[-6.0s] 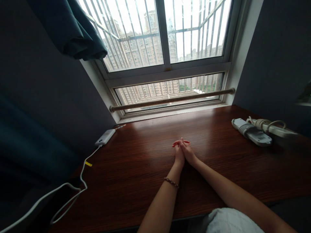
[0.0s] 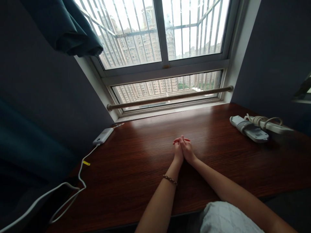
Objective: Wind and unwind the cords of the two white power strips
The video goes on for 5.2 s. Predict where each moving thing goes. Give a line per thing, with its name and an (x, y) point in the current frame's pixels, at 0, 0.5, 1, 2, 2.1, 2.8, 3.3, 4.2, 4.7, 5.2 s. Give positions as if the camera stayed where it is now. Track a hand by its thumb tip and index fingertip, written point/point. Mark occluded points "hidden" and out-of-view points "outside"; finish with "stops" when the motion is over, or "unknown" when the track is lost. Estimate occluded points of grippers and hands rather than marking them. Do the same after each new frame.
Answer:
white power strip with grey-white cord: (248, 129) (248, 129) (248, 129) (248, 129) (248, 129) (249, 127) (210, 113) (179, 129) (174, 129) (178, 117)
left hand: (183, 137)/(189, 141) (183, 137)/(188, 141) (183, 137)/(188, 141) (181, 136)/(187, 135) (187, 137)/(190, 135) (194, 138)/(196, 140) (198, 137)/(195, 134) (183, 139)/(179, 133) (175, 135)/(179, 132) (168, 129)/(177, 122)
right hand: (180, 138)/(174, 142) (181, 138)/(174, 141) (181, 138)/(174, 141) (178, 139)/(177, 132) (185, 135)/(184, 133) (243, 134)/(261, 130) (212, 124)/(218, 120) (182, 140)/(185, 133) (190, 132)/(192, 128) (197, 103)/(193, 104)

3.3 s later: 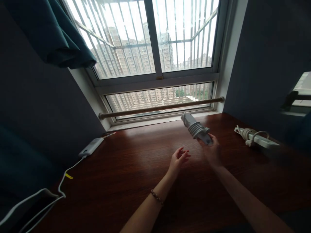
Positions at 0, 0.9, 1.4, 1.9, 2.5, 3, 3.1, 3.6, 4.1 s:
white power strip with grey-white cord: (196, 129) (164, 144) (160, 145) (162, 134) (149, 127) (146, 123) (146, 123) (159, 122) (155, 127)
left hand: (185, 152)/(184, 148) (171, 154)/(167, 147) (163, 150)/(168, 146) (153, 145)/(163, 137) (151, 132)/(156, 130) (152, 127)/(155, 123) (152, 127)/(156, 122) (162, 128)/(162, 120) (165, 136)/(158, 124)
right hand: (200, 139)/(206, 134) (170, 155)/(173, 148) (178, 147)/(181, 143) (185, 116)/(182, 118) (205, 100)/(197, 103) (159, 122)/(164, 122) (160, 121)/(164, 123) (171, 116)/(175, 120) (158, 127)/(164, 123)

